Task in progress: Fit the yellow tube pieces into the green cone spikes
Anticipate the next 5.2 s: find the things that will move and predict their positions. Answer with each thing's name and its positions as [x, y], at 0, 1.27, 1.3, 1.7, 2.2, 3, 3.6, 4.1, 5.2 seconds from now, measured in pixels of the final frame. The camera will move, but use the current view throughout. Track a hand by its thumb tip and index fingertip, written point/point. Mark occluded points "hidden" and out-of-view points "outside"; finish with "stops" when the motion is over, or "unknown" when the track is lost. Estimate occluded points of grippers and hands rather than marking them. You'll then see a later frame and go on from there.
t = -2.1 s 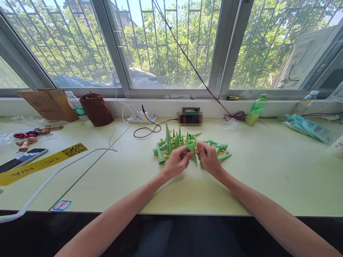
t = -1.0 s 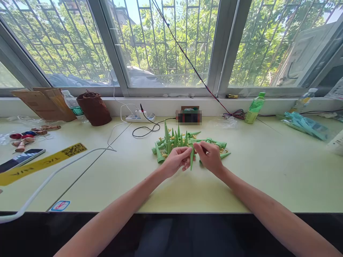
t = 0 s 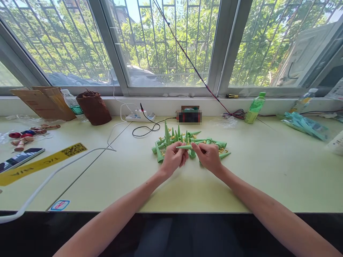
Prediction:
green cone spike: [185, 147] [188, 152] [188, 152] [189, 157] [189, 158] [189, 151] stops
left hand: [188, 144]/[187, 153] [194, 154]/[189, 154] [194, 153]/[190, 153] [188, 146]/[182, 155] [190, 148]/[189, 147] [194, 155]/[192, 153] [194, 155]/[192, 156] [194, 155]/[192, 157] [193, 155]/[189, 161]
right hand: [193, 144]/[204, 157] [203, 141]/[204, 140] [203, 142]/[203, 141] [201, 145]/[200, 144] [202, 145]/[199, 145] [201, 146]/[199, 147] [200, 146]/[200, 149] [199, 147]/[199, 149] [202, 138]/[202, 141]

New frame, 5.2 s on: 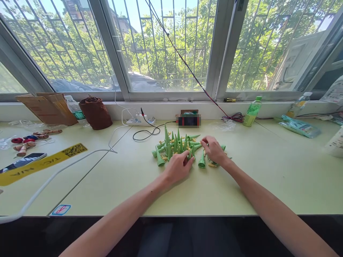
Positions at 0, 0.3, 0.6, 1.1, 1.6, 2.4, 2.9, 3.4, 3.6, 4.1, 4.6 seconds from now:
green cone spike: [189, 153] [190, 154] [189, 155] [185, 151] stops
yellow tube piece: hidden hidden [200, 140] [195, 149] [195, 148] [192, 146] [191, 149] stops
left hand: [193, 158]/[189, 164] [194, 160]/[188, 164] [194, 159]/[188, 164] [193, 153]/[191, 154] [193, 153]/[191, 153] [189, 150]/[188, 152] stops
right hand: [202, 141]/[202, 145] [201, 139]/[201, 142] [201, 139]/[198, 140] [199, 142]/[197, 143] [198, 143]/[197, 145] [194, 148]/[192, 145] [194, 147]/[195, 151] [193, 148]/[195, 152] [193, 149]/[193, 150] [192, 147]/[200, 156] [193, 149]/[193, 153]

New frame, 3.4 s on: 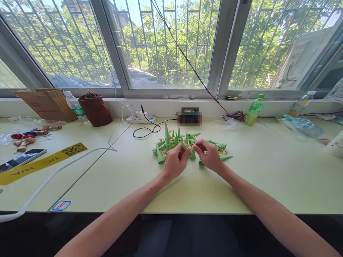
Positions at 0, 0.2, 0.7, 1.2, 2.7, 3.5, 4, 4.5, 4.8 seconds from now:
right hand: [194, 146]/[195, 150] [193, 147]/[193, 148] [193, 145]/[201, 154] [193, 147]/[193, 151] [193, 148]/[194, 150] [193, 147]/[193, 150] [194, 145]/[201, 155] [194, 146]/[193, 150] [195, 146]/[193, 147]

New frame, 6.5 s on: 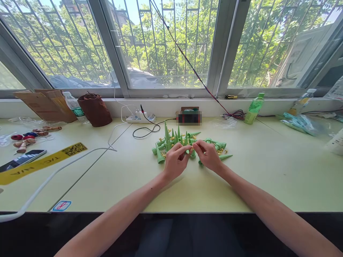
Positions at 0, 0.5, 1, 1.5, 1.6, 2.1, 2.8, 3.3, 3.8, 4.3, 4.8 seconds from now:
left hand: [191, 151]/[194, 149] [192, 152]/[195, 150] [192, 151]/[192, 150] [193, 153]/[194, 152] [193, 153]/[193, 153] [193, 153]/[193, 153] [193, 152]/[192, 153] [193, 154]/[192, 154] [192, 154]/[193, 153] [193, 153]/[193, 153] [191, 151]/[187, 156]
right hand: [194, 145]/[195, 151] [193, 144]/[199, 153] [194, 144]/[199, 153] [193, 144]/[200, 155] [193, 144]/[200, 155] [193, 145]/[202, 155] [193, 146]/[201, 156] [193, 146]/[202, 156] [193, 146]/[202, 156] [193, 146]/[203, 156] [201, 140]/[204, 154]

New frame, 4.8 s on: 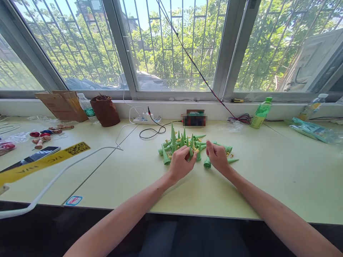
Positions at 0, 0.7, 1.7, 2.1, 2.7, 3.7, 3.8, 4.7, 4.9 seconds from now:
green cone spike: hidden hidden hidden hidden hidden [201, 137] [201, 137] [211, 134] [215, 143]
left hand: [197, 153]/[193, 158] [199, 156]/[187, 164] [198, 157]/[186, 164] [199, 156]/[187, 166] [198, 161]/[189, 172] [203, 169]/[192, 178] [203, 169]/[192, 178] [199, 159]/[198, 158] [199, 159]/[198, 152]
right hand: [207, 142]/[210, 156] [207, 142]/[209, 156] [209, 141]/[210, 153] [211, 138]/[212, 147] [207, 146]/[201, 141] [203, 142]/[203, 143] [203, 140]/[205, 144] [219, 132]/[219, 135] [222, 133]/[220, 141]

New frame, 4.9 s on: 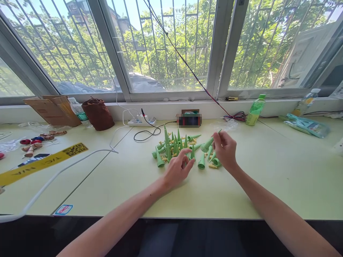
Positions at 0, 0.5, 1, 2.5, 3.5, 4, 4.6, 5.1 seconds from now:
green cone spike: [208, 143] [198, 160] [199, 164] [194, 157] stops
left hand: [193, 160]/[192, 154] [201, 170]/[196, 167] [203, 177]/[196, 173] [201, 167]/[192, 166] [200, 162]/[192, 164] [199, 162]/[191, 163] [200, 164]/[189, 166] [200, 165]/[192, 165]
right hand: [214, 134]/[213, 141] [198, 147]/[199, 156] [202, 136]/[201, 140] [209, 147]/[203, 143] [205, 157]/[201, 158] [206, 156]/[201, 158] [205, 155]/[200, 157] [204, 155]/[200, 155]

